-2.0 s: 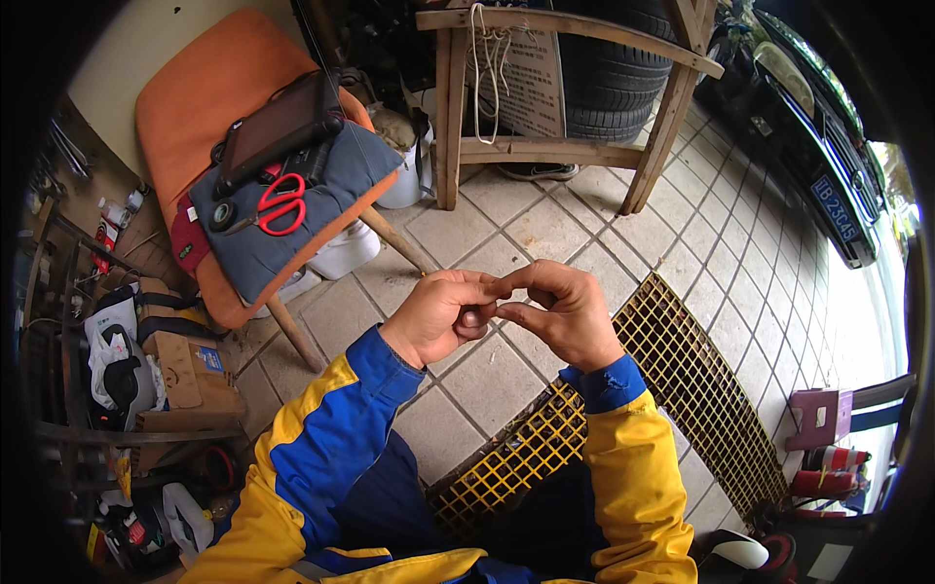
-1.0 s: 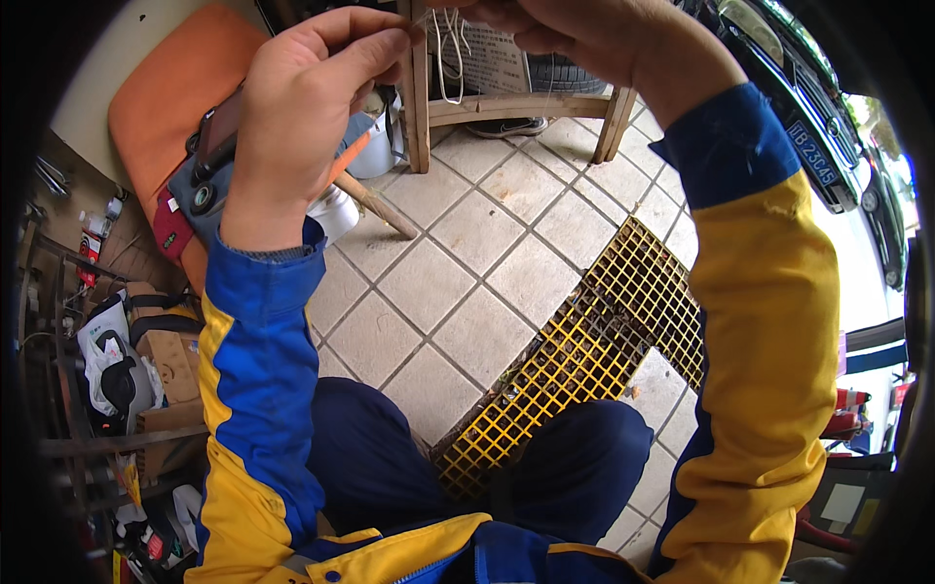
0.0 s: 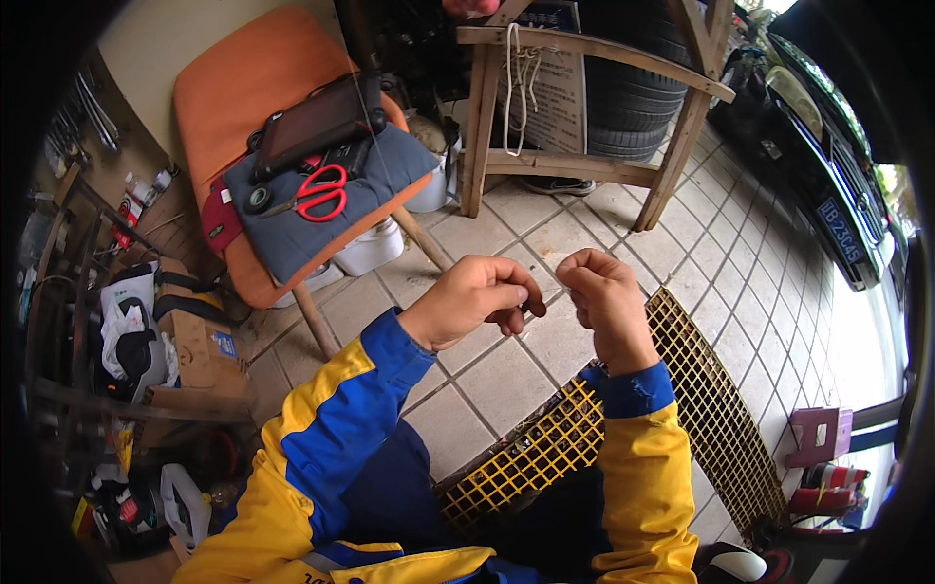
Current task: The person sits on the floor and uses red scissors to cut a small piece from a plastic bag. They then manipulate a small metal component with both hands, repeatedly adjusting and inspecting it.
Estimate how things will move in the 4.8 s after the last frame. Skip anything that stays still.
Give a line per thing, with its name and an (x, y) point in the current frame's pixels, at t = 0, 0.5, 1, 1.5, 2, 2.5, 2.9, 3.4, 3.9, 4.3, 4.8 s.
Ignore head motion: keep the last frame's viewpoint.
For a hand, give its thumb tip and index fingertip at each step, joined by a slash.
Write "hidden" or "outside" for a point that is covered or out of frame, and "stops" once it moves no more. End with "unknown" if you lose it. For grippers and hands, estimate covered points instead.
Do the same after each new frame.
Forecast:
small metal piece on a thin line: (529, 310) (544, 292) (548, 290) (513, 331) (517, 332) (543, 290) (511, 329) (535, 283) (510, 316) (509, 325) (520, 301)
right hand: (563, 269)/(560, 276) (565, 271)/(563, 277) (562, 274)/(560, 280) (548, 301)/(542, 282) (539, 300)/(536, 298) (550, 276)/(549, 285) (546, 305)/(540, 283) (543, 274)/(542, 283) (549, 286)/(547, 274) (536, 305)/(536, 300) (564, 263)/(562, 270)

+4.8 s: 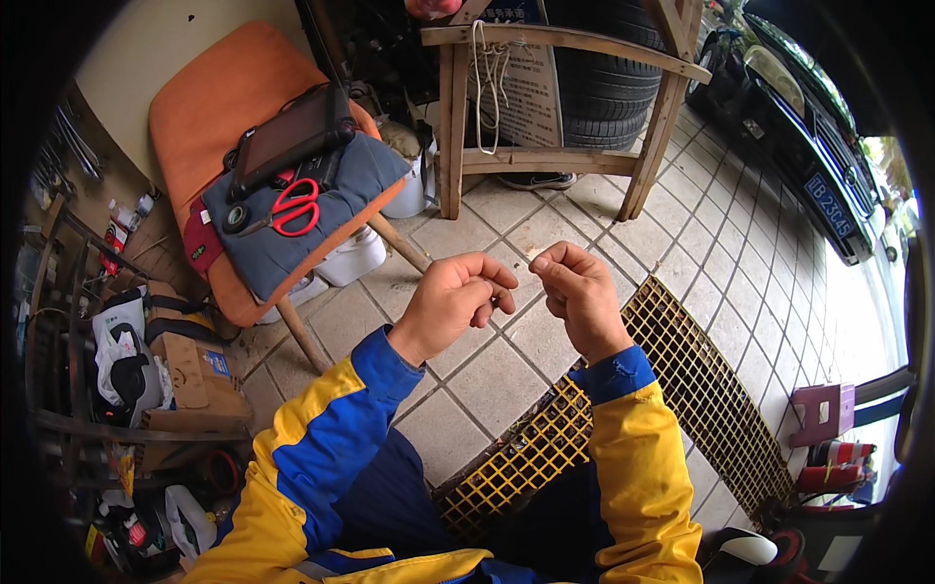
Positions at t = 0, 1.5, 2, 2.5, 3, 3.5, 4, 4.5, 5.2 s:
small metal piece on a thin line: (497, 302) (511, 285) (497, 290) (484, 327) (508, 290) (504, 291) (511, 286) (509, 280) (503, 268)
left hand: (492, 287)/(512, 284) (506, 288)/(509, 288) (509, 294)/(508, 293) (500, 290)/(505, 297) (512, 293)/(512, 283) (509, 295)/(508, 289) (507, 294)/(505, 291) (500, 284)/(503, 282) (495, 270)/(492, 266)
right hand: (539, 261)/(538, 268) (513, 275)/(514, 276) (523, 278)/(522, 272) (512, 303)/(511, 297) (521, 266)/(522, 277) (515, 269)/(518, 283) (518, 265)/(518, 278) (518, 266)/(515, 270) (521, 267)/(519, 260)

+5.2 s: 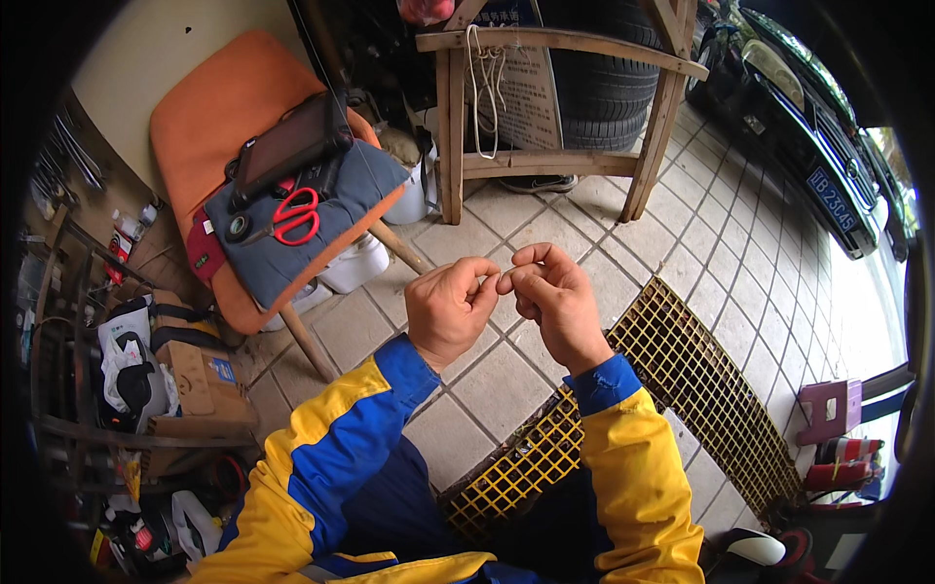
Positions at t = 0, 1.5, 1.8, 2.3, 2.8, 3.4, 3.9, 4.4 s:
right hand: (519, 272)/(517, 264) (526, 267)/(532, 256) (515, 282)/(526, 259) (514, 279)/(513, 285) (521, 270)/(525, 274) stops

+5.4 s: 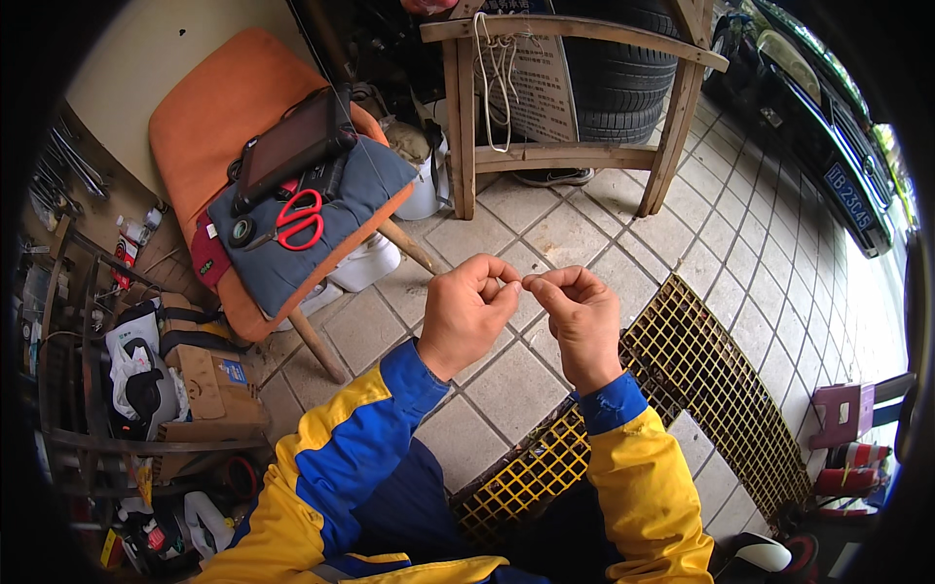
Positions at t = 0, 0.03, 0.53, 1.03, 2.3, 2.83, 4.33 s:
small metal piece on a thin line: (520, 282) (520, 282) (520, 279) (521, 299) (532, 289) (513, 318) (530, 291)

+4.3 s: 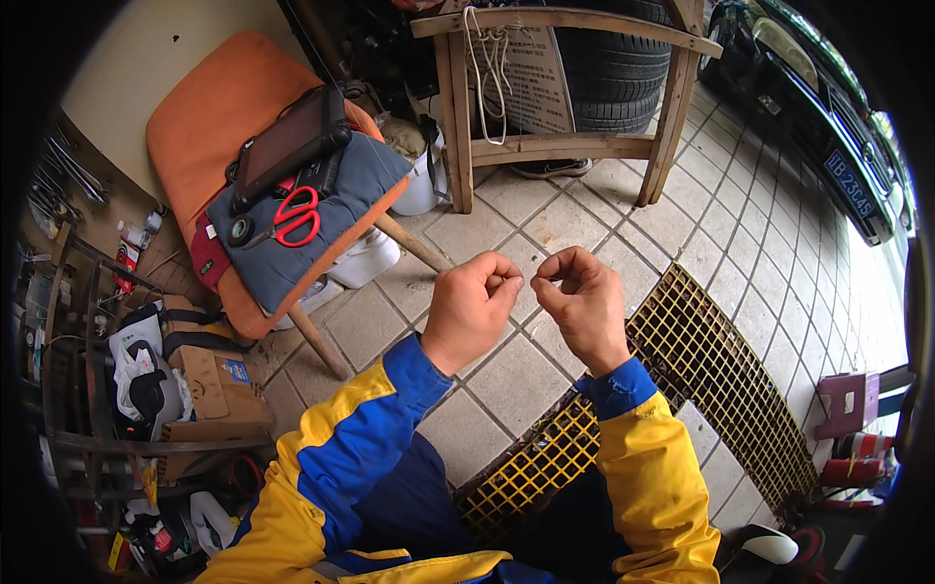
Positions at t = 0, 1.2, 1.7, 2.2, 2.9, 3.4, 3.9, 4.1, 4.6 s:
small metal piece on a thin line: (526, 280) (510, 302) (504, 309) (527, 297) (528, 292) (526, 287) (526, 310) stops
right hand: (538, 283)/(544, 278) (531, 281)/(533, 274) (533, 296)/(537, 292) (536, 291)/(533, 295) (543, 281)/(536, 294) (535, 291)/(532, 293) (536, 300)/(527, 308) (529, 309)/(521, 314) (536, 302)/(527, 307)

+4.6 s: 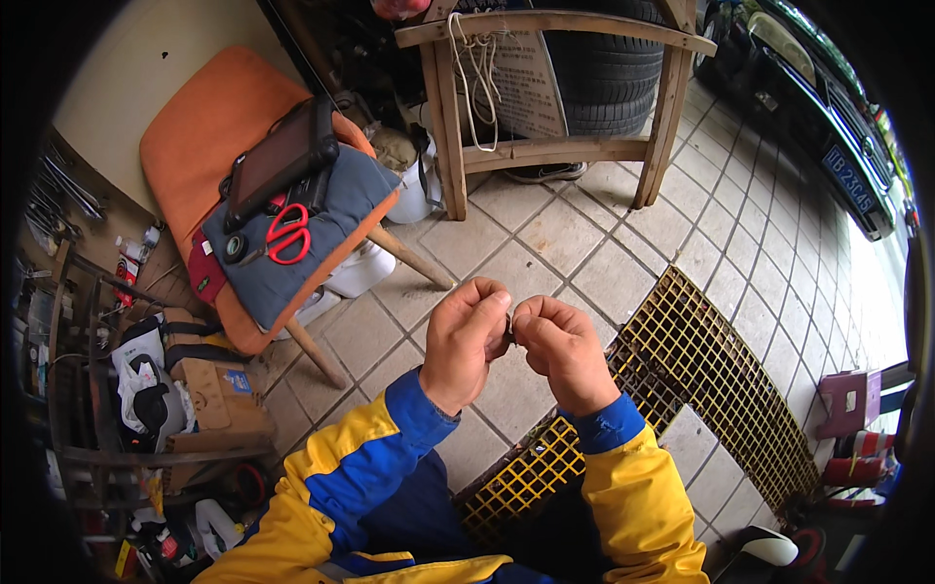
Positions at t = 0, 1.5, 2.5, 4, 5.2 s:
left hand: (502, 293)/(505, 301) (517, 309)/(519, 305) (510, 296)/(513, 302) (510, 301)/(513, 304) (513, 305)/(518, 307)
right hand: (522, 319)/(513, 324) (536, 304)/(532, 308) (538, 307)/(531, 301) (532, 307)/(527, 309) (547, 297)/(547, 295)

